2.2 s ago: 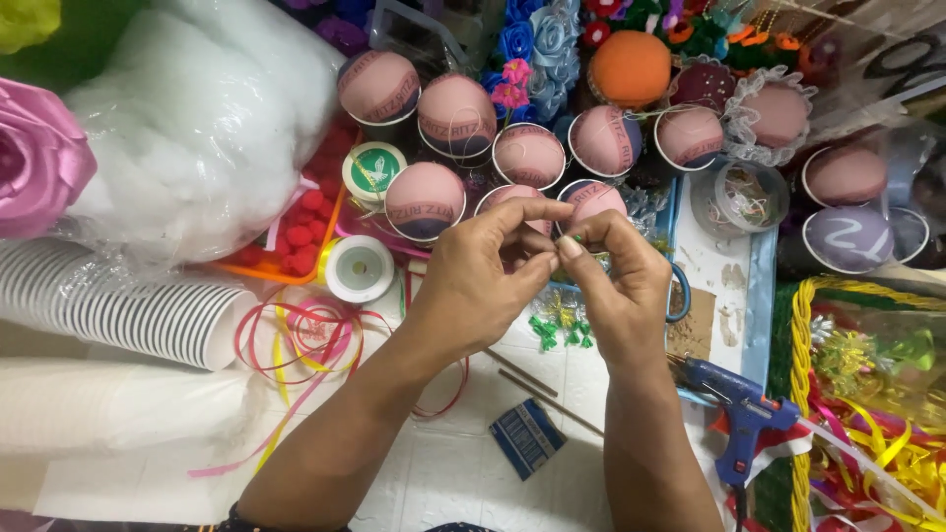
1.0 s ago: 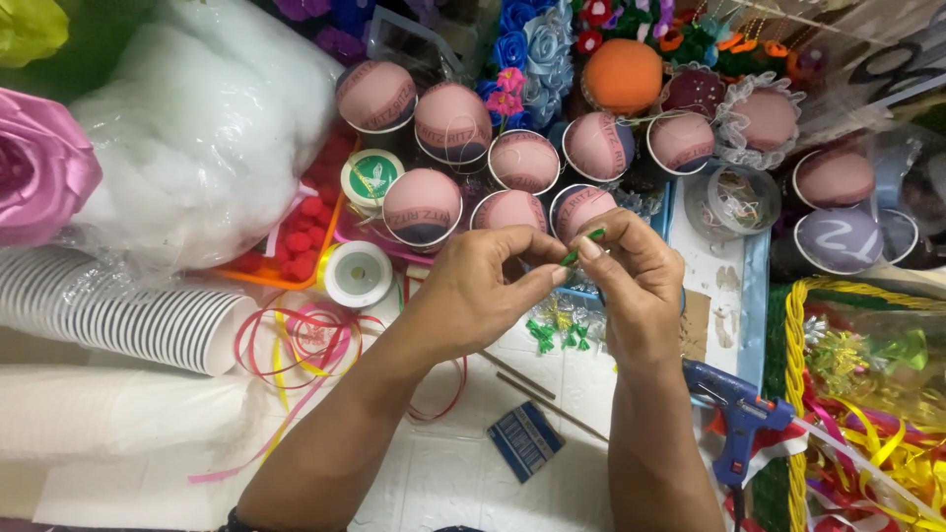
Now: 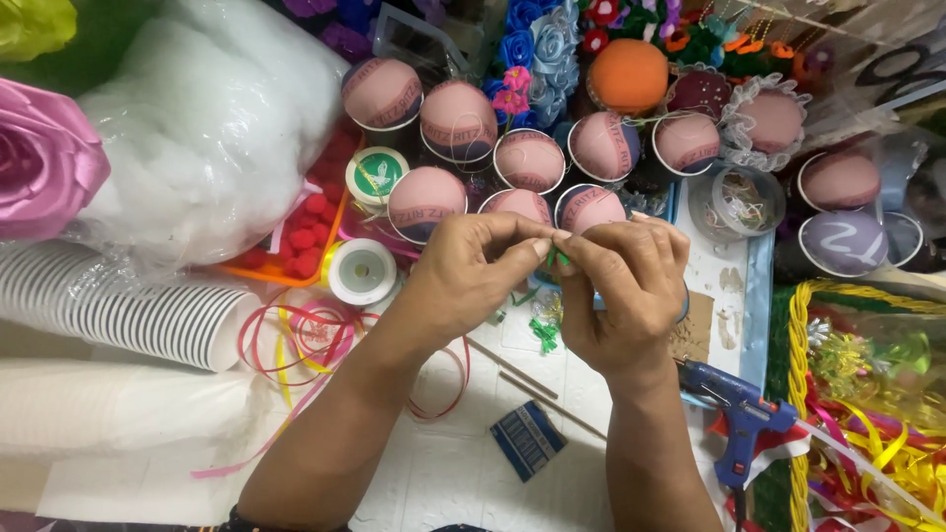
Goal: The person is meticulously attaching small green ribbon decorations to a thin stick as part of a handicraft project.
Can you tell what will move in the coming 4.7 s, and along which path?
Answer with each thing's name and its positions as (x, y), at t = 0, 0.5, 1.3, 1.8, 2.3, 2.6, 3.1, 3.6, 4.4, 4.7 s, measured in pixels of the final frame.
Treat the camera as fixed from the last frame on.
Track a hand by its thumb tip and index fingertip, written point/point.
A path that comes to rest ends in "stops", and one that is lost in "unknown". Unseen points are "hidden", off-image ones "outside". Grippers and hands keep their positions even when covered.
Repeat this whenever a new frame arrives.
thin green ribbon: (557, 256) (542, 240) (574, 261) (584, 258) (581, 258) (584, 255) (579, 256) (555, 247) (550, 234) (557, 240)
left hand: (547, 249)/(569, 248) (534, 244)/(551, 226) (555, 268)/(585, 250) (575, 273)/(587, 267) (570, 276)/(585, 255) (572, 276)/(583, 270) (562, 259)/(576, 262) (549, 239)/(575, 231) (545, 249)/(566, 216) (543, 251)/(562, 190)
right hand: (570, 246)/(555, 240) (582, 243)/(542, 224) (599, 232)/(591, 242) (609, 236)/(598, 246) (598, 239)/(585, 245) (594, 235)/(585, 244) (580, 247)/(573, 253) (554, 247)/(551, 239) (604, 235)/(581, 208) (565, 244)/(551, 233)

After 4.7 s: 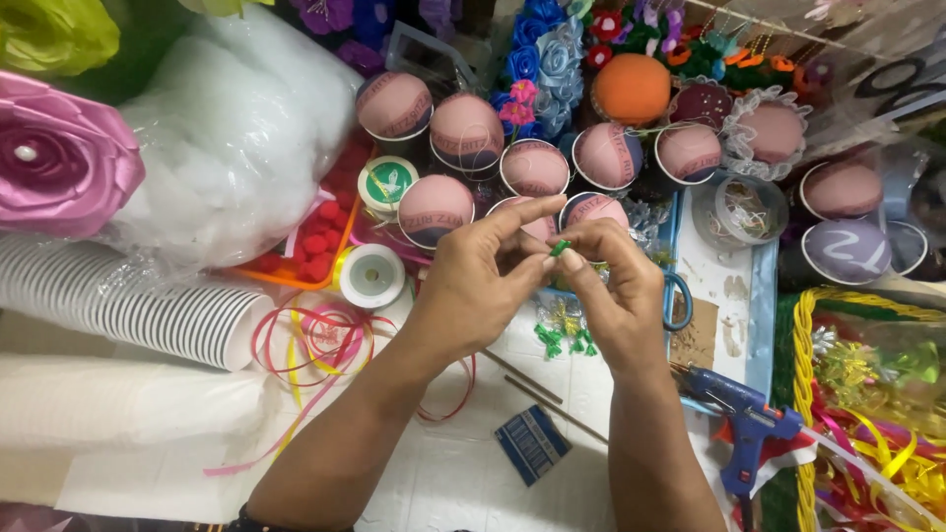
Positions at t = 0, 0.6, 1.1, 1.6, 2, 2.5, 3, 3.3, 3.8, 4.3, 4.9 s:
thin green ribbon: (559, 248) (585, 267) (585, 267) (581, 268) (569, 258) (563, 241) (554, 231) (553, 245) (569, 260) (590, 270) (608, 270)
left hand: (546, 259)/(563, 201) (572, 306)/(582, 271) (583, 288)/(589, 291) (573, 283)/(578, 295) (565, 261)/(579, 267) (555, 248)/(575, 245) (549, 255)/(564, 234) (550, 259)/(565, 238) (557, 282)/(567, 209) (572, 288)/(579, 269) (591, 304)/(597, 309)
right hand: (566, 252)/(553, 242) (594, 242)/(589, 252) (598, 243)/(593, 253) (598, 240)/(593, 251) (578, 259)/(575, 265) (563, 253)/(557, 250) (576, 247)/(545, 241) (598, 252)/(578, 236) (569, 269)/(558, 253) (598, 255)/(593, 262) (614, 249)/(607, 256)

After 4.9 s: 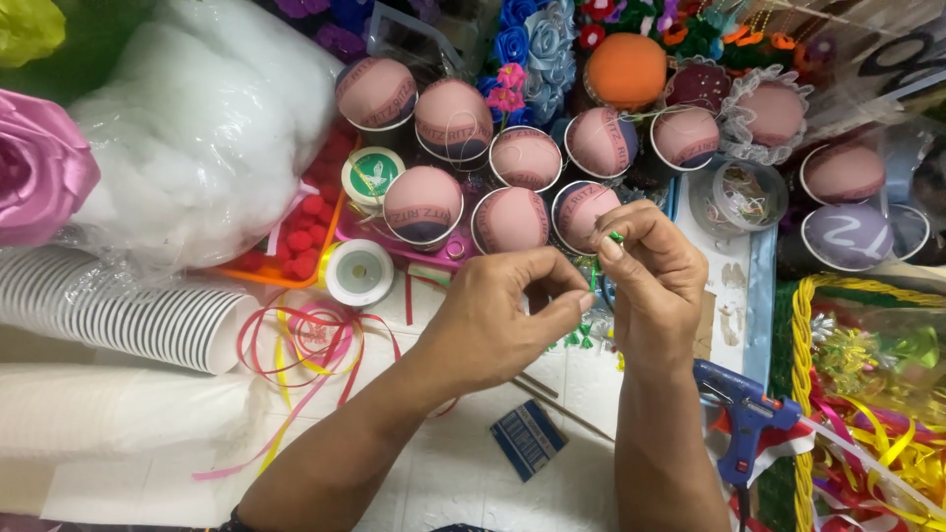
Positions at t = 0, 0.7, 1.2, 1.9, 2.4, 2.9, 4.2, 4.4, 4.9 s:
thin green ribbon: (600, 263) (585, 262) (586, 260) (550, 246) (545, 229) (549, 246) (657, 360) (680, 342) (659, 269)
white spool of green ribbon: (358, 272) (358, 272) (358, 272) (358, 272) (358, 272) (358, 272) (388, 288) (372, 287) (359, 270)
left hand: (583, 299)/(589, 304) (576, 276)/(583, 287) (577, 274)/(587, 282) (533, 246)/(557, 240) (537, 258)/(553, 237) (533, 258)/(541, 186) (402, 302)/(409, 266) (346, 304)/(380, 271) (369, 314)/(374, 311)
right hand: (606, 241)/(600, 248) (596, 242)/(593, 247) (584, 249)/(585, 255) (560, 252)/(543, 243) (570, 294)/(537, 238) (557, 253)/(547, 239) (818, 355)/(816, 357) (784, 312)/(789, 324) (666, 264)/(653, 266)

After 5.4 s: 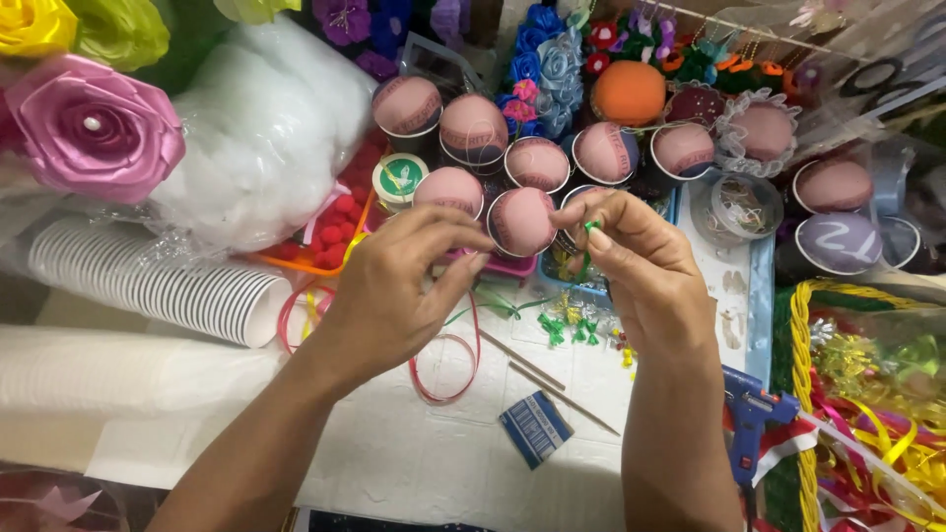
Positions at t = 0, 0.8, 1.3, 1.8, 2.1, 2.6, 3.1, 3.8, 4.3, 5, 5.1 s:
thin green ribbon: (590, 239) (583, 200) (579, 202) (575, 200) (573, 201) (572, 199) (572, 201) (581, 207) (578, 210) (584, 234) (567, 257)
left hand: (482, 256)/(493, 249) (583, 216)/(593, 216) (578, 219)/(581, 223) (571, 217)/(576, 227) (572, 218)/(576, 228) (568, 213)/(570, 228) (569, 217)/(570, 231) (567, 228)/(575, 231) (569, 234)/(578, 229) (544, 258)/(566, 256) (534, 276)/(557, 273)
right hand: (594, 233)/(588, 240) (592, 203)/(581, 199) (591, 202)/(593, 204) (590, 213)/(589, 215) (597, 203)/(583, 198) (589, 214)/(587, 215) (589, 199)/(589, 191) (576, 203)/(572, 212) (589, 190)/(585, 202) (579, 223)/(585, 235) (560, 247)/(568, 255)

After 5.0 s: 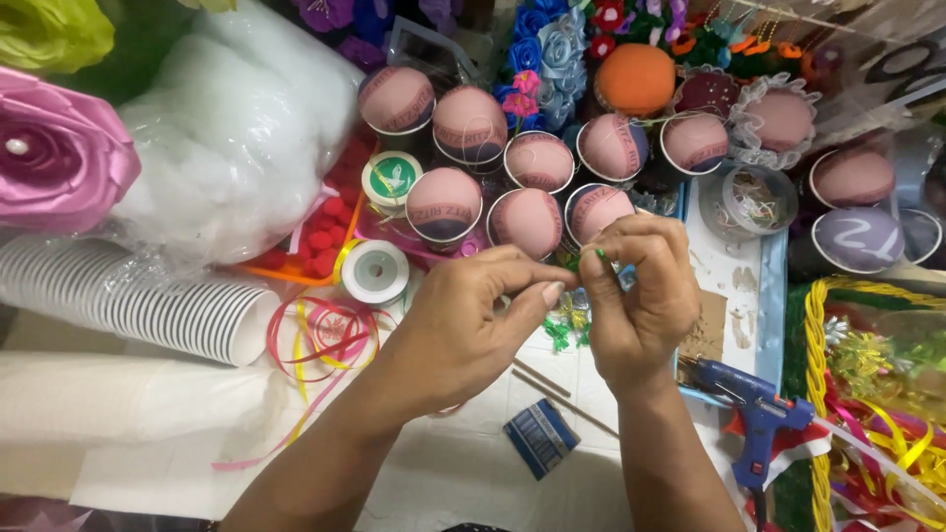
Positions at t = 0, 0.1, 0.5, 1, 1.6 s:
thin green ribbon: (599, 260) (579, 285) (518, 359) (495, 397) (508, 374)
left hand: (555, 289)/(578, 283) (544, 308)/(568, 300) (507, 369)/(526, 396) (496, 417)/(501, 413) (509, 393)/(506, 395)
right hand: (592, 248)/(599, 261) (572, 275)/(580, 284) (522, 386)/(516, 375) (552, 485)/(498, 411) (653, 303)/(661, 264)

